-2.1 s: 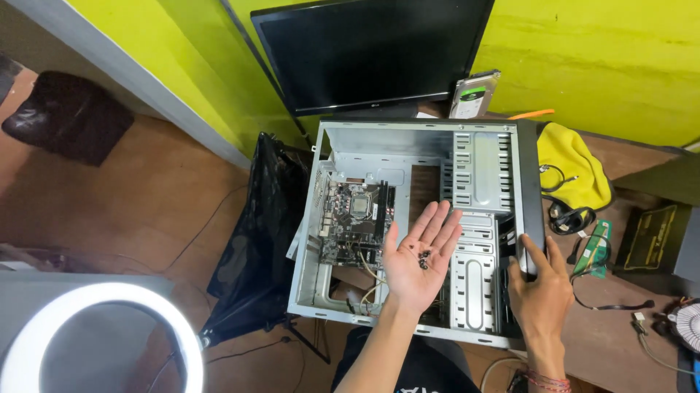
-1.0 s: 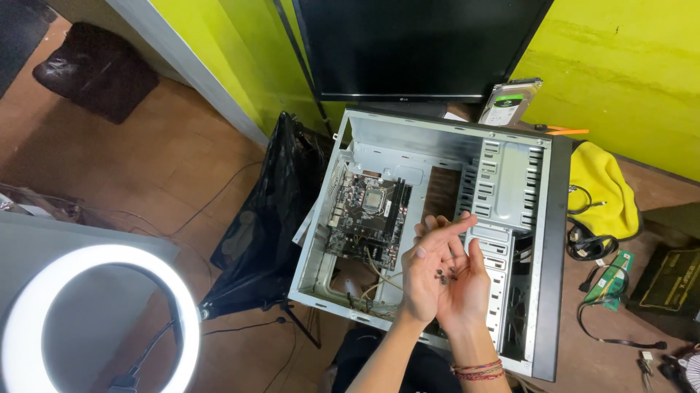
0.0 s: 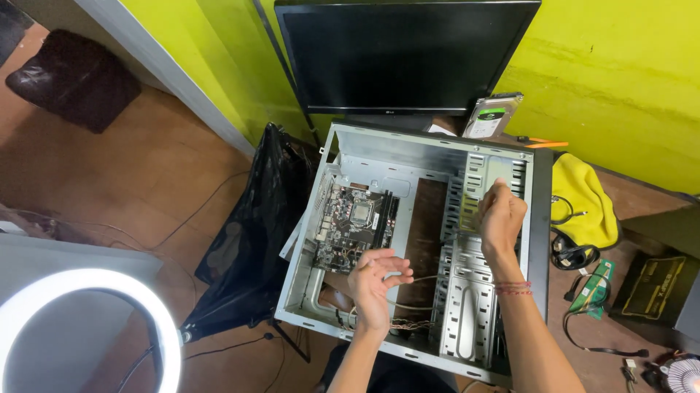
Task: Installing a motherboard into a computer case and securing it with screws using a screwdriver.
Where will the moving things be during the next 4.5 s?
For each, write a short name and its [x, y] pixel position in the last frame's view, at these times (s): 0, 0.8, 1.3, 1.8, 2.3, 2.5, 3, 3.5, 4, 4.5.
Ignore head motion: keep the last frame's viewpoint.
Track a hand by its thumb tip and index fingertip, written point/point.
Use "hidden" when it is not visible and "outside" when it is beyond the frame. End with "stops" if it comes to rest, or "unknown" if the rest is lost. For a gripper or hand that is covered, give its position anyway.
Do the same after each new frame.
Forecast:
yellow and black screwdriver: hidden hidden hidden hidden hidden hidden [662, 346] [662, 346] [662, 346] [559, 325]
left hand: [375, 265]/[395, 253] [434, 312]/[439, 302] [435, 314]/[439, 304] [435, 314]/[440, 305] [439, 316]/[444, 307] [443, 321]/[450, 310] [435, 323]/[445, 321] [435, 327]/[443, 325] [451, 334]/[460, 330] [456, 336]/[463, 332]
right hand: [501, 182]/[489, 214] [478, 176]/[480, 187] [478, 178]/[479, 190] [482, 179]/[481, 194] [487, 198]/[488, 192] [503, 219]/[506, 208] [582, 327]/[595, 319] [577, 350]/[597, 341] [569, 346]/[579, 337] [531, 343]/[543, 334]

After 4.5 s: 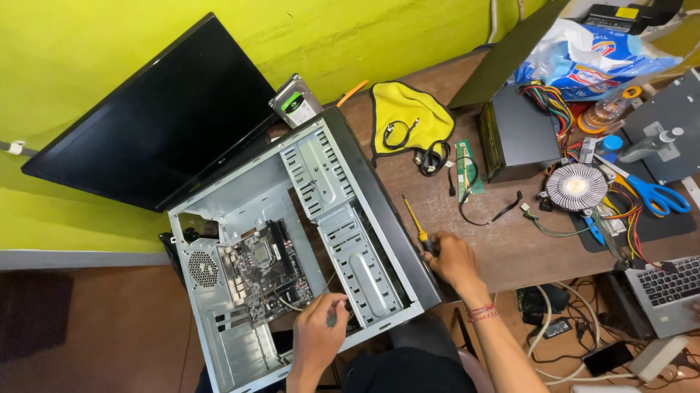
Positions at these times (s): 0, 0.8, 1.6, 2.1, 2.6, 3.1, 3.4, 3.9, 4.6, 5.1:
yellow and black screwdriver: [422, 235] [387, 211] [261, 299] [248, 290] [249, 279] [238, 268] [240, 263] [243, 255] [280, 235] [293, 246]
left hand: [340, 309]/[344, 301] [337, 314]/[340, 308] [308, 316]/[309, 306] [292, 306]/[290, 300] [297, 298]/[299, 293] [306, 295]/[308, 285] [311, 297]/[313, 287] [317, 303]/[320, 294] [295, 262]/[291, 251] [307, 209]/[298, 200]
right hand: [430, 258]/[435, 243] [406, 229]/[408, 213] [312, 300]/[302, 281] [293, 296]/[288, 276] [290, 289]/[290, 271] [281, 282]/[282, 263] [285, 280]/[285, 260] [287, 273]/[287, 256] [319, 261]/[324, 243] [333, 272]/[338, 252]

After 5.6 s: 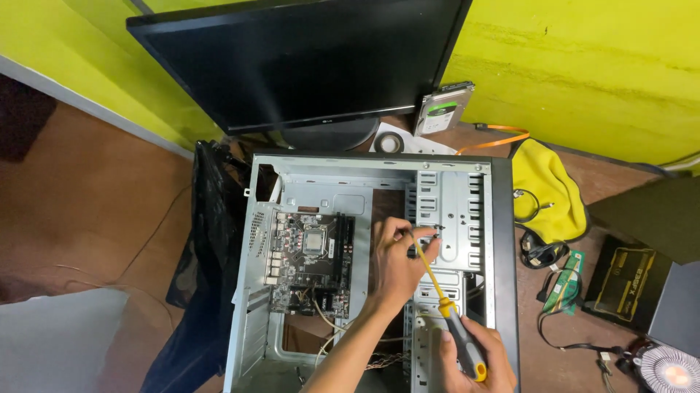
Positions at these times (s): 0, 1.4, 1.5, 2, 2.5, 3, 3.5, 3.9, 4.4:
yellow and black screwdriver: [447, 307] [456, 326] [454, 325] [451, 325] [434, 323] [394, 331] [383, 334] [388, 327] [375, 314]
single small screw: [436, 235] [390, 253] [384, 251] [378, 258] [359, 267] [334, 279] [322, 299] [325, 276] [341, 248]
left hand: [438, 242]/[433, 232] [383, 258]/[385, 241] [381, 261]/[383, 244] [373, 261]/[375, 253] [354, 271]/[359, 263] [330, 282]/[335, 269] [319, 304]/[323, 290] [319, 280]/[325, 267] [333, 247]/[343, 244]
right hand: [445, 336]/[465, 323] [463, 351]/[478, 338] [460, 351]/[476, 337] [458, 350]/[473, 335] [441, 351]/[455, 335] [396, 356]/[400, 341] [377, 355]/[390, 342] [385, 354]/[401, 341] [371, 342]/[387, 331]

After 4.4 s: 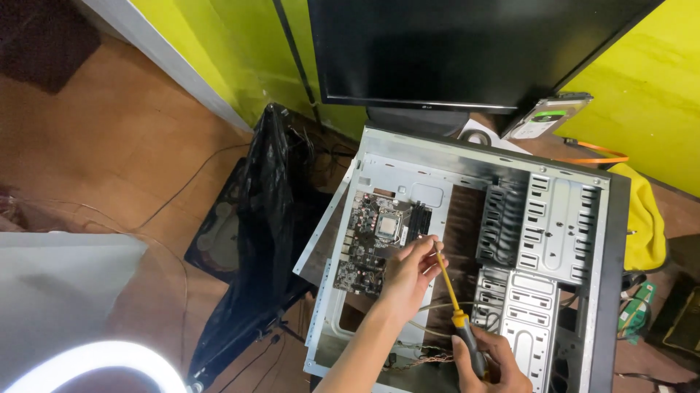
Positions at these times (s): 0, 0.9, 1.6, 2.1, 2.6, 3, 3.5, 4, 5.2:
yellow and black screwdriver: [459, 318] [475, 283] [488, 250] [474, 208] [462, 201] [462, 198] [462, 199] [456, 203] [450, 206]
single small screw: [436, 245] [422, 231] [427, 222] [428, 203] [421, 208] [418, 206] [419, 209] [417, 214] [413, 215]
left hand: [430, 243]/[437, 240] [421, 230]/[422, 229] [422, 226]/[427, 221] [424, 206]/[425, 201] [419, 210]/[419, 206] [416, 205]/[415, 204] [415, 208]/[417, 208] [408, 210]/[414, 215] [406, 216]/[405, 212]
right hand: [455, 345]/[472, 337] [488, 313]/[493, 291] [508, 276]/[504, 248] [502, 227]/[485, 208] [487, 213]/[469, 199] [487, 216]/[468, 197] [491, 214]/[468, 200] [486, 218]/[462, 202] [482, 219]/[458, 202]

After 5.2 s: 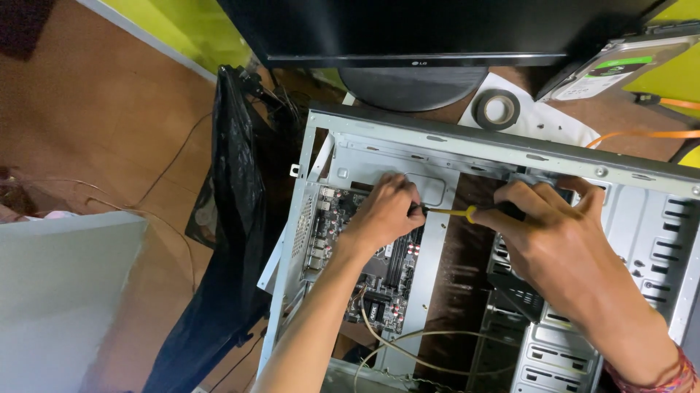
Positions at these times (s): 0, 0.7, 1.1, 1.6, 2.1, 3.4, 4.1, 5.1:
yellow and black screwdriver: [471, 214] [445, 209] [455, 206] [453, 209] [473, 214] [480, 211] [461, 220] [456, 225]
single small screw: [423, 210] hidden hidden hidden hidden hidden [434, 227] hidden
left hand: [413, 211]/[413, 204] [416, 211]/[415, 202] [407, 216]/[421, 201] [444, 220]/[455, 200] [464, 229]/[474, 201] [458, 219]/[475, 181] [319, 285]/[312, 253] [316, 296]/[310, 251]
right hand: [519, 235]/[483, 210] [483, 210]/[452, 174] [485, 213]/[478, 185] [443, 212]/[471, 173] [464, 232]/[499, 196] [472, 240]/[502, 187] [475, 225]/[504, 207] [473, 233]/[481, 218]

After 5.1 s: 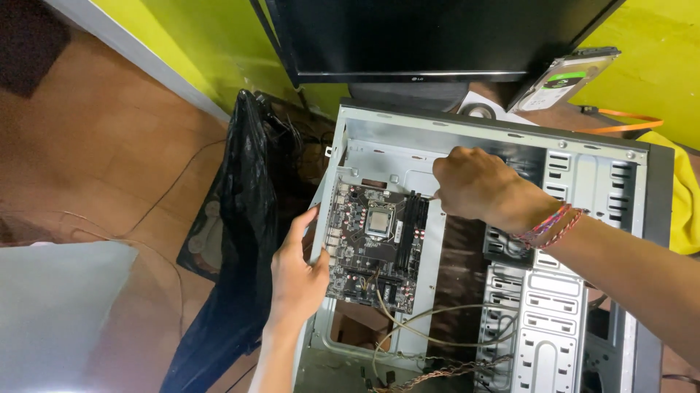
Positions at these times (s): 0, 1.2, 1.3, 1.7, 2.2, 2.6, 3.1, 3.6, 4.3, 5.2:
yellow and black screwdriver: [435, 196] [439, 185] [430, 189] [461, 178] [442, 225] [442, 228] [442, 225] [470, 240] [536, 292] [625, 283]
left hand: [320, 257]/[316, 213] [314, 254]/[310, 208] [314, 255]/[311, 209] [317, 256]/[311, 210] [318, 256]/[312, 211] [318, 254]/[313, 210] [318, 255]/[316, 211] [318, 254]/[318, 212] [397, 278]/[406, 250] [464, 342]/[469, 319]
right hand: [449, 200]/[454, 190] [462, 199]/[458, 197] [445, 200]/[446, 191] [462, 190]/[465, 175] [414, 224]/[429, 221] [418, 223]/[425, 227] [418, 224]/[425, 230] [446, 239]/[449, 233] [515, 290]/[519, 271] [609, 282]/[611, 263]

